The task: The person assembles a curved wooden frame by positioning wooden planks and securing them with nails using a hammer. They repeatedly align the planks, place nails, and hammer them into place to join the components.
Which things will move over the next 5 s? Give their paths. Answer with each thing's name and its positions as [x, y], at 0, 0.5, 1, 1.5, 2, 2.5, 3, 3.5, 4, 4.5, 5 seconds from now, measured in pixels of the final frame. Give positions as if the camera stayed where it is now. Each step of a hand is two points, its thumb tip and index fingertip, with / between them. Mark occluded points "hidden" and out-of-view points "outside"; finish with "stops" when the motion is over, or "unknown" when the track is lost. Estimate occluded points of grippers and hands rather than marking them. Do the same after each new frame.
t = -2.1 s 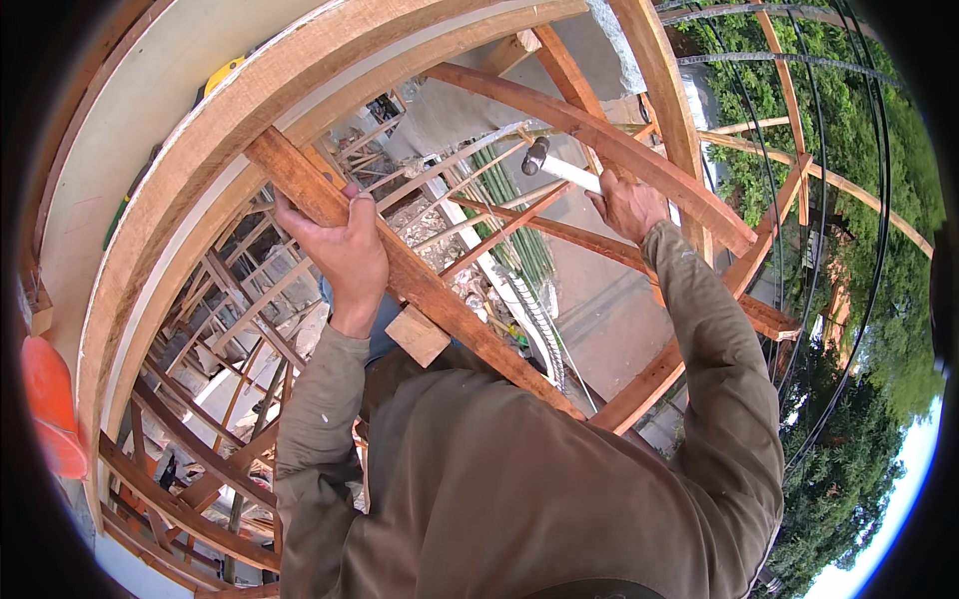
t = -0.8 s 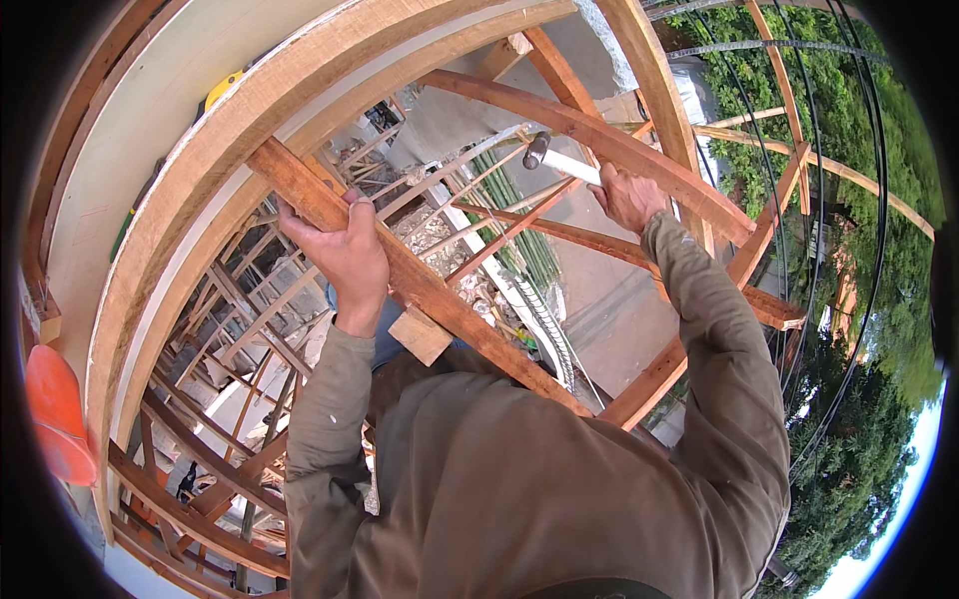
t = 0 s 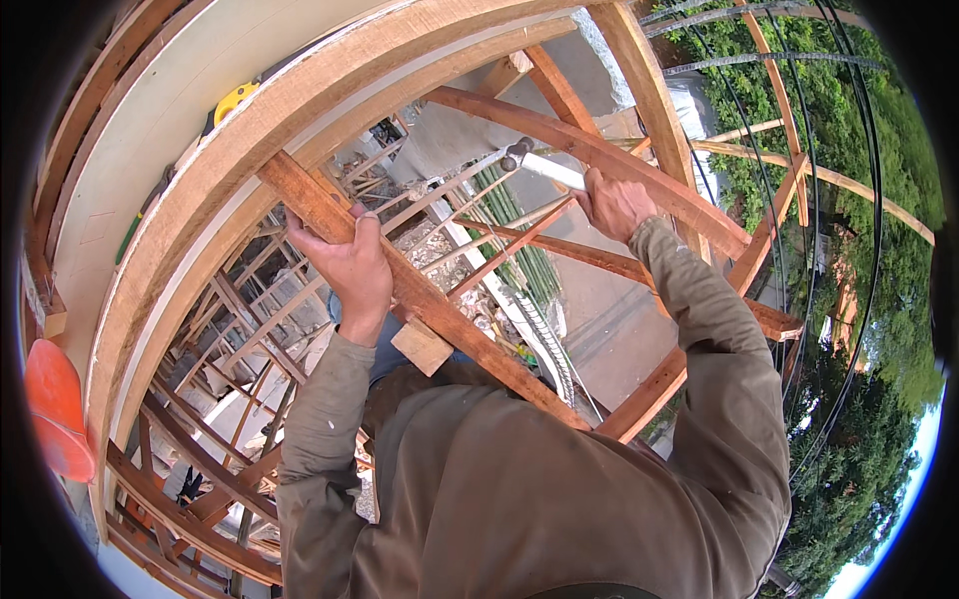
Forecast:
white-handled hammer: [545, 168] [568, 169] [580, 178] [497, 239] [516, 170] [577, 170] [573, 179] [530, 214] [537, 167] [578, 170] [572, 173]
right hand: [574, 197]/[596, 190] [597, 193]/[616, 189] [595, 203]/[616, 199] [538, 235]/[559, 216] [557, 202]/[582, 194] [597, 201]/[617, 198] [595, 201]/[616, 197] [554, 231]/[575, 215] [567, 203]/[591, 196] [588, 195]/[607, 188] [594, 203]/[614, 197]

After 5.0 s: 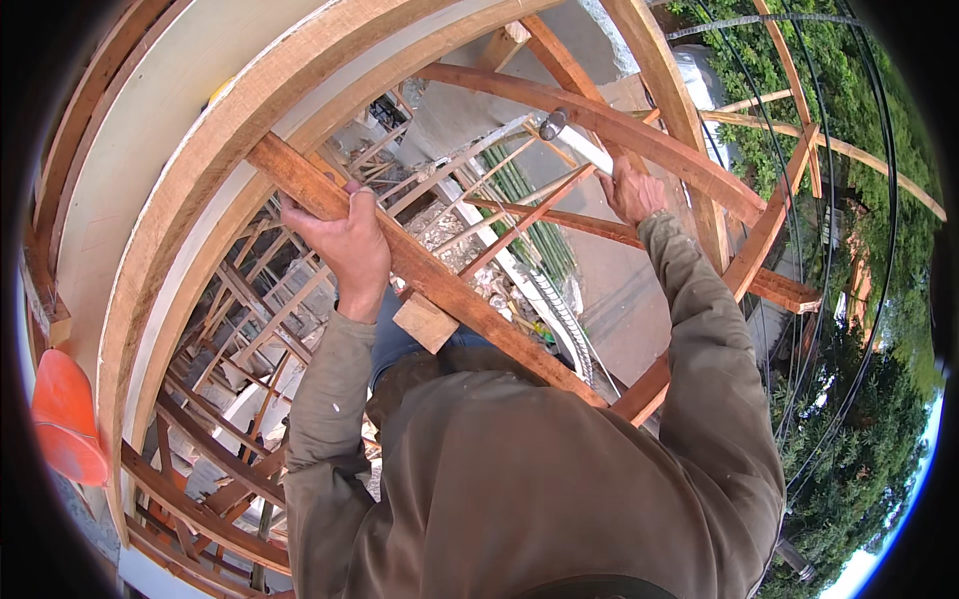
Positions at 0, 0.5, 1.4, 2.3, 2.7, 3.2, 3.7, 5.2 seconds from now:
white-handled hammer: [580, 144] [545, 191] [604, 156] [580, 160] [560, 157] [585, 154] [529, 160] [640, 206]
left hand: [357, 177]/[309, 171] [354, 183]/[308, 176] [356, 180]/[306, 175] [351, 190]/[311, 182] [353, 190]/[312, 176] [345, 197]/[303, 184] [337, 179]/[295, 168] [323, 203]/[265, 176]
right hand: [604, 174]/[624, 168] [565, 202]/[585, 188] [599, 182]/[621, 183] [585, 186]/[605, 189] [576, 189]/[592, 183] [591, 177]/[610, 181] [541, 194]/[557, 196] [645, 245]/[661, 252]

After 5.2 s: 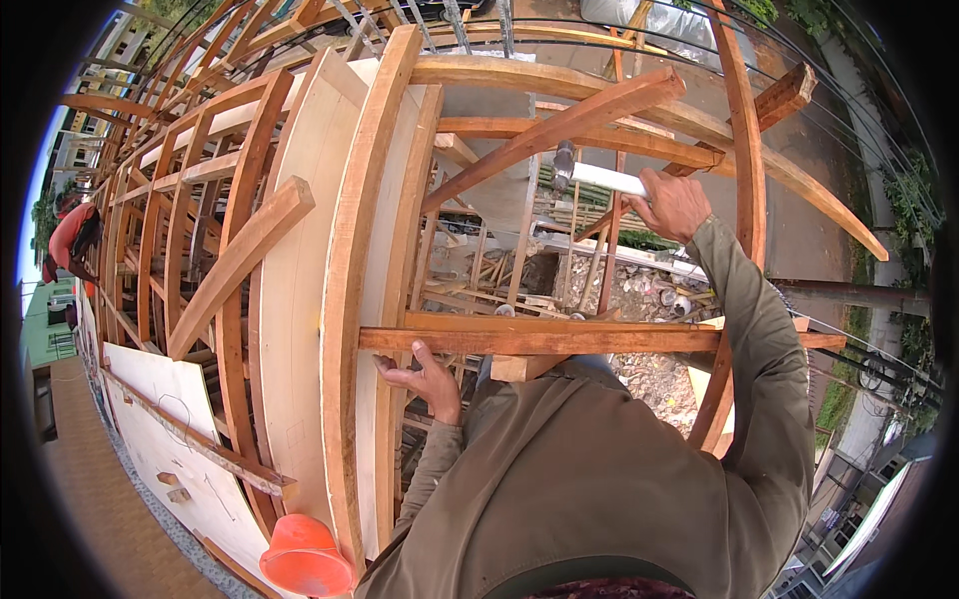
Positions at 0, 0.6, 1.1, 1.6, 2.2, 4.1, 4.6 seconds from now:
white-handled hammer: [599, 177] [650, 282] [653, 299] [639, 288] [565, 220] hidden hidden
hand saw with yellow and black handle: hidden hidden hidden [322, 316] [322, 316] [334, 310] [306, 300]
left hand: [418, 344]/[380, 351] [522, 407]/[536, 360] [496, 593]/[491, 584] [479, 483]/[424, 473] outside/[408, 578] [351, 362]/[340, 376] [307, 362]/[306, 359]
right hand: [628, 198]/[649, 188] [645, 323]/[655, 318] [639, 327]/[648, 325] [638, 323]/[649, 323] [582, 261]/[592, 254] [443, 249]/[437, 230] [559, 242]/[553, 227]

